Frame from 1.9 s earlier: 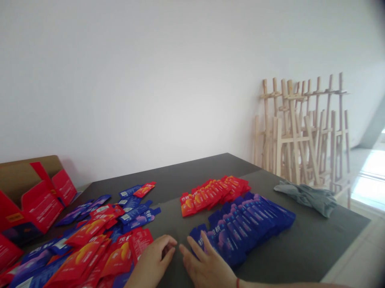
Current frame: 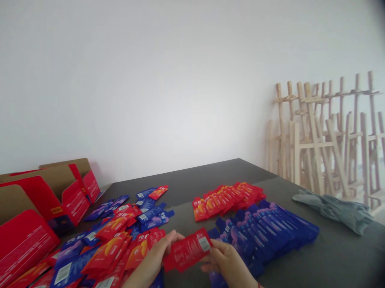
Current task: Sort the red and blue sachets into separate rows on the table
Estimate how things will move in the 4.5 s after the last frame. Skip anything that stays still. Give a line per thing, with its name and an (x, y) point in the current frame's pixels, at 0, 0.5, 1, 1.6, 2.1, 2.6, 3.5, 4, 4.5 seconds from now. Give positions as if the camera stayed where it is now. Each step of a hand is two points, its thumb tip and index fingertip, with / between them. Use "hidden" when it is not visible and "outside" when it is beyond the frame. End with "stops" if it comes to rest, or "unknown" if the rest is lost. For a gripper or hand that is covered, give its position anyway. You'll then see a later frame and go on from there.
red sachet: (188, 250) (191, 262) (197, 237) (193, 206) (193, 210) (198, 208) (199, 211) stops
red sachet: (158, 237) (158, 237) (158, 237) (158, 237) (158, 237) (158, 237) (156, 259) (165, 250) (176, 269)
left hand: (180, 235)/(187, 245) (189, 276)/(184, 275) (186, 251)/(185, 247) (188, 226)/(191, 213) (174, 222)/(179, 218) (160, 237)/(162, 226) (160, 231)/(159, 223) (157, 228)/(164, 230) (166, 239)/(170, 241)

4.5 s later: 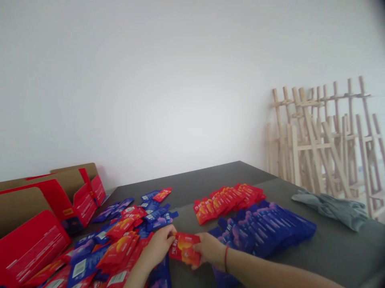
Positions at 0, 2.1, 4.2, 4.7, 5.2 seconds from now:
red sachet: (185, 248) (201, 202) (212, 202) stops
left hand: (171, 239)/(174, 241) (198, 223)/(199, 209) (212, 216)/(205, 201) stops
right hand: (191, 253)/(183, 248) (200, 215)/(199, 213) (235, 190)/(234, 186) (230, 189)/(230, 186) unknown

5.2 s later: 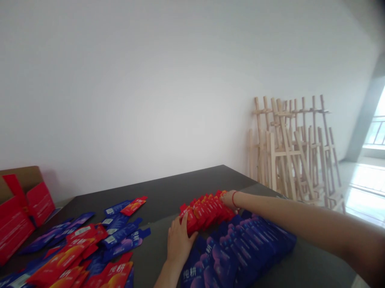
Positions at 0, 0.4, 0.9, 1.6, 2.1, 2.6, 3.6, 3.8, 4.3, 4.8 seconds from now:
red sachet: (189, 220) (189, 220) (190, 219) (186, 221) (186, 219) (179, 222) (178, 222) (178, 222) hidden hidden
red sachet: (118, 276) (118, 276) (118, 276) (118, 276) (118, 276) (118, 276) (144, 256) (154, 261) (167, 229) (172, 226)
left hand: (192, 232)/(186, 214) (193, 232)/(186, 214) (192, 231)/(186, 214) (187, 235)/(182, 221) (186, 232)/(184, 218) (172, 240)/(175, 229) (132, 245)/(142, 242) (151, 249)/(150, 253) (141, 245)/(141, 254) (145, 257)/(150, 258)

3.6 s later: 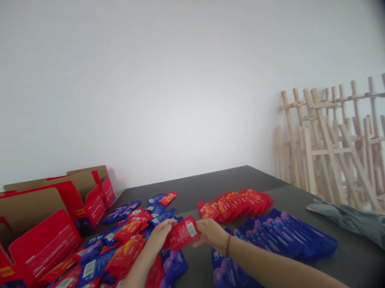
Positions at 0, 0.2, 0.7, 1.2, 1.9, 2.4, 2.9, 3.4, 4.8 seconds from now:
red sachet: (182, 234) (190, 238) (198, 216) stops
blue sachet: (174, 266) (174, 266) (174, 266) (174, 266) (174, 266) (172, 269) (173, 265) (204, 263) (226, 253)
left hand: (171, 225)/(177, 225) (186, 230)/(185, 234) (178, 226)/(179, 234) (182, 237)/(185, 238) (174, 235)/(179, 234) (168, 237)/(175, 235) (170, 236)/(176, 236) (186, 244)/(192, 241) (233, 285)/(222, 249)
right hand: (191, 228)/(184, 240) (196, 219)/(189, 238) (204, 209)/(202, 216) (203, 230)/(200, 222) (198, 233)/(200, 217) outside/(173, 257) (177, 273)/(171, 258) (214, 282)/(203, 266) (248, 254)/(238, 243)

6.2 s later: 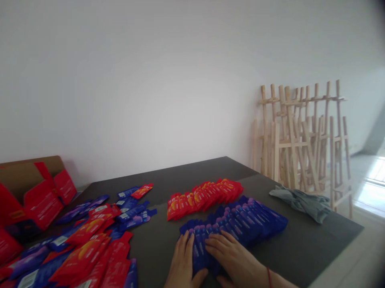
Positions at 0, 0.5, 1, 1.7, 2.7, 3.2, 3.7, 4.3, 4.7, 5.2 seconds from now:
blue sachet: (195, 246) (178, 263) (178, 263) (178, 263) (178, 263) (178, 263) (178, 263) (178, 263) (178, 263) hidden
red sachet: hidden hidden outside (149, 254) (170, 207) (167, 209) (156, 212) stops
blue sachet: hidden hidden hidden (132, 222) (132, 222) (132, 222) (132, 222) (119, 226) (117, 235) (145, 274)
blue sachet: hidden hidden hidden (129, 214) (129, 214) (129, 214) (129, 214) (134, 232) (139, 247) (145, 268)
left hand: (196, 271)/(194, 237) (133, 252)/(147, 233) (133, 238)/(143, 228) (147, 244)/(139, 254) (143, 244)/(149, 234) (144, 246)/(150, 238) (140, 246)/(149, 243) (139, 249)/(147, 250) (122, 236)/(130, 227) (138, 256)/(153, 237)
right hand: (221, 277)/(203, 251) outside outside (168, 239)/(165, 242) (172, 212)/(171, 208) (176, 213)/(174, 210) (142, 228)/(138, 216) (129, 224)/(124, 217) (138, 231)/(129, 230) (160, 269)/(145, 287)

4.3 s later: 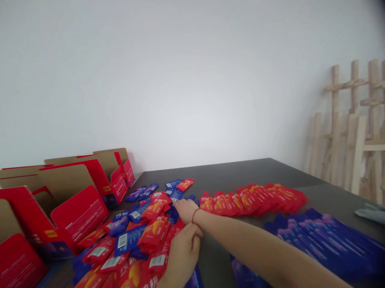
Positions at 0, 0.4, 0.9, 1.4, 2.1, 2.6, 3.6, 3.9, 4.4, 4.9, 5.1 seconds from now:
blue sachet: (175, 211) (184, 220) (217, 266) (235, 276) (238, 244) (240, 250) (251, 267) (256, 281) (256, 281) (256, 281) hidden
blue sachet: (188, 220) (194, 235) (203, 258) (210, 266) (216, 258) (217, 274) (212, 275) (215, 261) (222, 262) (221, 256) (223, 268)
left hand: (195, 237)/(202, 241) (183, 222)/(187, 215) (193, 243)/(204, 229) (203, 242)/(206, 247) (209, 244)/(212, 226) (216, 258)/(221, 251) outside/(217, 264) (204, 268)/(219, 255) (213, 263)/(225, 253) (218, 258)/(226, 255) (209, 256)/(222, 244)
right hand: (178, 211)/(173, 204) (188, 220)/(180, 217) (219, 264)/(205, 276) (224, 248)/(214, 239) (235, 262)/(228, 227) (232, 277)/(233, 241) outside/(226, 263) outside/(225, 262) outside/(224, 250) (227, 264)/(216, 257) (233, 287)/(217, 279)

